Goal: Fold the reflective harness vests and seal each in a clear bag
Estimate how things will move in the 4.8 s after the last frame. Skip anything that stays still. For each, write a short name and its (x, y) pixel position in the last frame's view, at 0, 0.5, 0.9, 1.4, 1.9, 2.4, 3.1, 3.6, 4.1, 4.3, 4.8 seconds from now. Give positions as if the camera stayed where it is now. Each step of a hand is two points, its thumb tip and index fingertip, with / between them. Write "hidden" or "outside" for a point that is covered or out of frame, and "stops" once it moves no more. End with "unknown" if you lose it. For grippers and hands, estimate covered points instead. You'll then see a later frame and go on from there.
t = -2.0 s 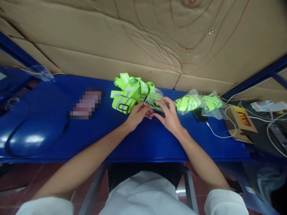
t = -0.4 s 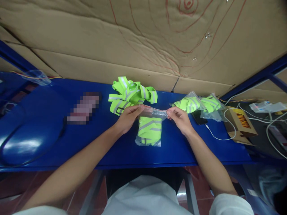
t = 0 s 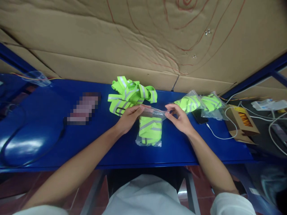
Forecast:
clear zip bag with folded neon vest: (150, 127) (143, 136) (145, 136) (141, 134) (140, 135) (143, 132) (144, 133) (145, 135) (146, 136) (145, 136) (145, 139)
left hand: (145, 107)/(151, 109) (149, 109)/(152, 115) (154, 118)/(154, 108) (152, 119)/(153, 111) (151, 113)/(153, 115) (146, 106)/(151, 111) (146, 107)/(148, 113) (149, 110)/(151, 116) (151, 112)/(152, 116) (153, 117)/(152, 118) (152, 116)/(153, 121)
right hand: (165, 113)/(165, 109) (160, 125)/(154, 118) (162, 123)/(158, 119) (162, 124)/(163, 125) (159, 127)/(160, 129) (162, 119)/(163, 122) (160, 118)/(162, 120) (159, 118)/(161, 120) (158, 119)/(160, 122) (157, 121)/(159, 122) (156, 121)/(158, 123)

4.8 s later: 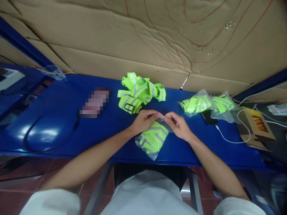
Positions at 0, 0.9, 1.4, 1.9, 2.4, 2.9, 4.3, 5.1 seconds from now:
clear zip bag with folded neon vest: (153, 137) (154, 137) (154, 137) (154, 139) (155, 140) (154, 129) (156, 125) (156, 118)
left hand: (162, 114)/(162, 120) (162, 117)/(161, 117) (163, 116)/(162, 117) (164, 117)/(162, 119) (163, 116)/(163, 119) (153, 103)/(157, 110) (114, 112)/(108, 102) (155, 113)/(162, 111)
right hand: (165, 119)/(166, 121) (167, 123)/(167, 121) (166, 122)/(167, 122) (165, 121)/(166, 122) (164, 120)/(166, 121) (171, 115)/(171, 117) (170, 115)/(170, 115) (185, 104)/(182, 103)

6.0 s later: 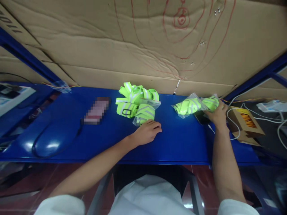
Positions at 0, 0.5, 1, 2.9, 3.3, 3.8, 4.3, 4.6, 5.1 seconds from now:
empty clear zip bag: (210, 105) (210, 105) hidden (156, 127) (157, 127) (170, 112) (170, 112) (169, 113) (168, 115)
clear plastic cup: (62, 87) (62, 87) (62, 87) (71, 87) (72, 86) (134, 122) (160, 164) (112, 99) (113, 91)
left hand: (156, 129)/(160, 132) (156, 129)/(159, 132) (159, 126)/(160, 112) (72, 88)/(67, 90) (77, 87)/(67, 86) (130, 133)/(131, 129) (146, 185)/(157, 162) (116, 107)/(111, 103) (114, 95)/(106, 88)
right hand: (202, 109)/(217, 101) (216, 104)/(226, 97) unknown

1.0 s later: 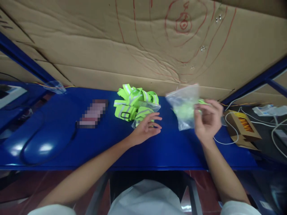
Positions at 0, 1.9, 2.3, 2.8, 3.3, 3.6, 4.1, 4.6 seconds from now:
empty clear zip bag: hidden (156, 131) (156, 131) (170, 115) (170, 116) (169, 116) (168, 119) (162, 139)
clear plastic cup: (57, 87) (67, 88) (68, 87) (134, 127) (162, 174) (111, 102) (111, 93) (113, 93)
left hand: (159, 130)/(161, 116) (68, 89)/(63, 91) (74, 88)/(63, 88) (129, 138)/(131, 135) (147, 196)/(160, 173) (115, 110)/(109, 107) (112, 98)/(104, 89) (159, 122)/(156, 112)

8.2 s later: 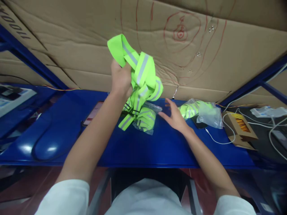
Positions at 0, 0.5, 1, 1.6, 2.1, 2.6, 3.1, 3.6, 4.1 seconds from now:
loose neon reflective harness vest: (139, 81) (158, 93) (162, 104) (157, 94) (175, 89) (209, 99) (178, 113) (175, 109) (168, 119)
left hand: (133, 54)/(131, 53) (160, 78)/(159, 68) (144, 116)/(143, 108) (148, 79)/(145, 71) (165, 116)/(167, 106) (156, 113)/(156, 106) (170, 106)/(173, 95) (168, 106)/(171, 90) (167, 103)/(174, 92)
right hand: (159, 112)/(163, 98) (161, 97)/(160, 96) (176, 102)/(176, 103) (161, 101)/(161, 80) (188, 72)/(189, 66) (225, 72)/(222, 71) (185, 110)/(184, 80) (184, 92)/(188, 69) (170, 109)/(169, 84)

